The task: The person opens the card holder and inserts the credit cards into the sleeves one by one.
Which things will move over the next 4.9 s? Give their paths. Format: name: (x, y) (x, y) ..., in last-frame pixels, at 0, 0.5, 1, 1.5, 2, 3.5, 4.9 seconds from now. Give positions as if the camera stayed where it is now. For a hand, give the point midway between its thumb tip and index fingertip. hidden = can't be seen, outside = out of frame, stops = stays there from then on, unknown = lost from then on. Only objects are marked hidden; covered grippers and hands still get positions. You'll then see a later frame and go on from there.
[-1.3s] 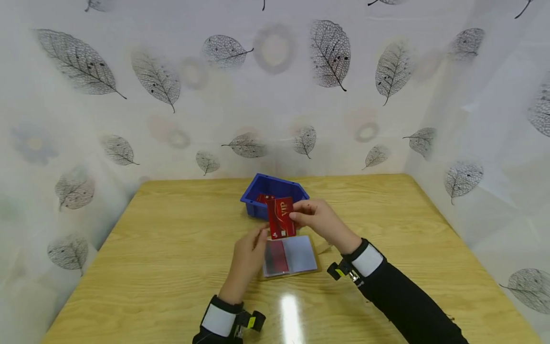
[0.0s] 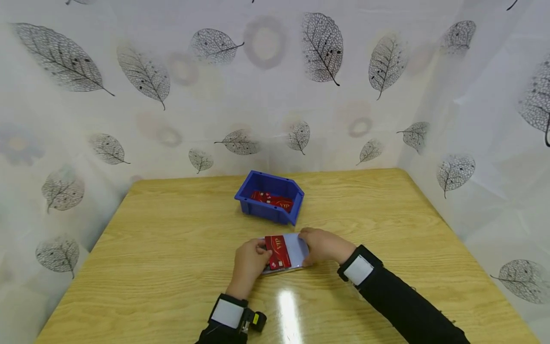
red VIP card: (277, 252) (284, 253) (294, 250) (296, 250) (296, 250) (270, 257) hidden
left hand: (269, 248) (275, 246) (288, 249) (279, 244) (271, 257) (266, 258) (266, 261)
right hand: (299, 251) (299, 252) (301, 253) (297, 249) (296, 248) (271, 248) (278, 203)

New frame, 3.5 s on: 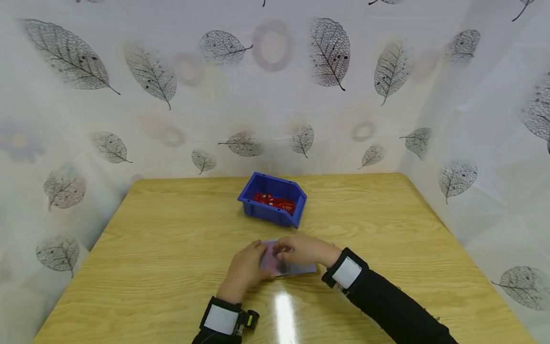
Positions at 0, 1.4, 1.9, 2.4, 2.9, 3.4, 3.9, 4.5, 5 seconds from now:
red VIP card: hidden (279, 202) (285, 197) (302, 211) (296, 253) (295, 255) (294, 257) (290, 255) (285, 254)
right hand: (275, 250) (281, 205) (286, 192) (308, 211) (301, 247) (301, 251) (299, 252) (290, 247) (290, 249)

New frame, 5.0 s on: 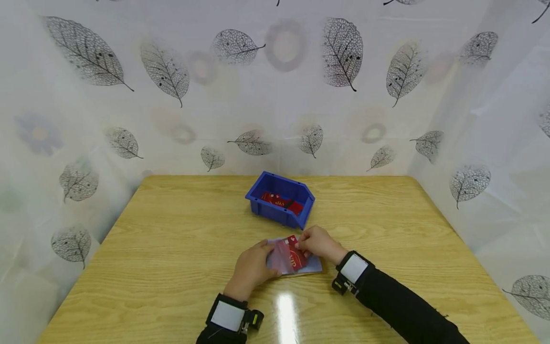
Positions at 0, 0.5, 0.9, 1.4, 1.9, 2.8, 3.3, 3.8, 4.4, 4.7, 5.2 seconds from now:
red VIP card: (292, 253) (285, 256) (282, 256) stops
red VIP card: hidden hidden hidden hidden hidden hidden hidden (289, 206) (305, 199) (300, 229) (297, 244)
left hand: (277, 260) (277, 260) (277, 259) (277, 260) (278, 261) (277, 261) (277, 262) (277, 261) (276, 257) (280, 233) (287, 241)
right hand: (297, 249) (295, 254) (290, 256) (288, 256) (296, 212) (288, 208) (285, 206) (284, 205) (305, 195) (299, 220) (299, 232)

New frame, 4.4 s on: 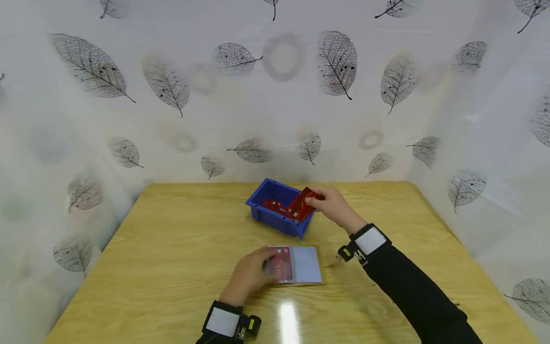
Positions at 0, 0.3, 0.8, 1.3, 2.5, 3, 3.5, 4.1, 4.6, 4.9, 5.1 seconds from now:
red VIP card: (303, 204) (298, 234) (296, 249) (285, 261) (299, 262) (306, 263) (307, 263) (306, 263) (299, 257) (283, 261) (281, 264)
left hand: (276, 264) (279, 239) (286, 247) (280, 258) (293, 255) (298, 255) (298, 256) (277, 266) (280, 267) (278, 265) (271, 260)
right hand: (303, 200) (298, 225) (297, 238) (309, 260) (307, 263) (308, 262) (307, 260) (302, 262) (296, 248) (284, 256) (285, 262)

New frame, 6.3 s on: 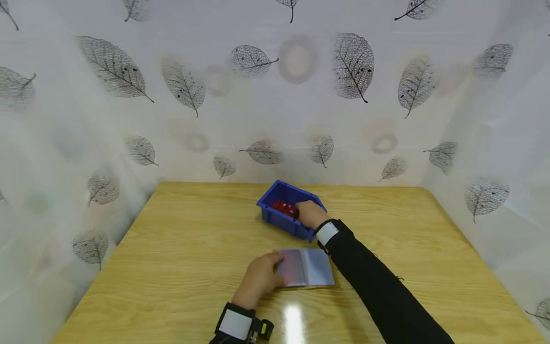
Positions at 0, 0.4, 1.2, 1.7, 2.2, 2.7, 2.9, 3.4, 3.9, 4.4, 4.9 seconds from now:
red VIP card: hidden (295, 211) (313, 199) (314, 253) (314, 264) stops
right hand: (297, 216) (298, 212) (316, 201) (319, 252) (320, 264) (320, 264) (320, 263) (320, 263) (321, 264) (318, 258) (312, 257)

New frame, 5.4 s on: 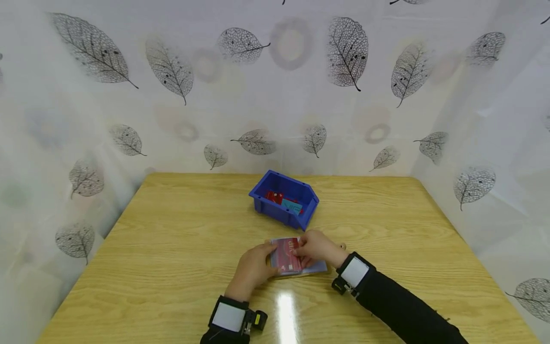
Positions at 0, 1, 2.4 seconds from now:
right hand: (297, 255) (320, 250) unknown

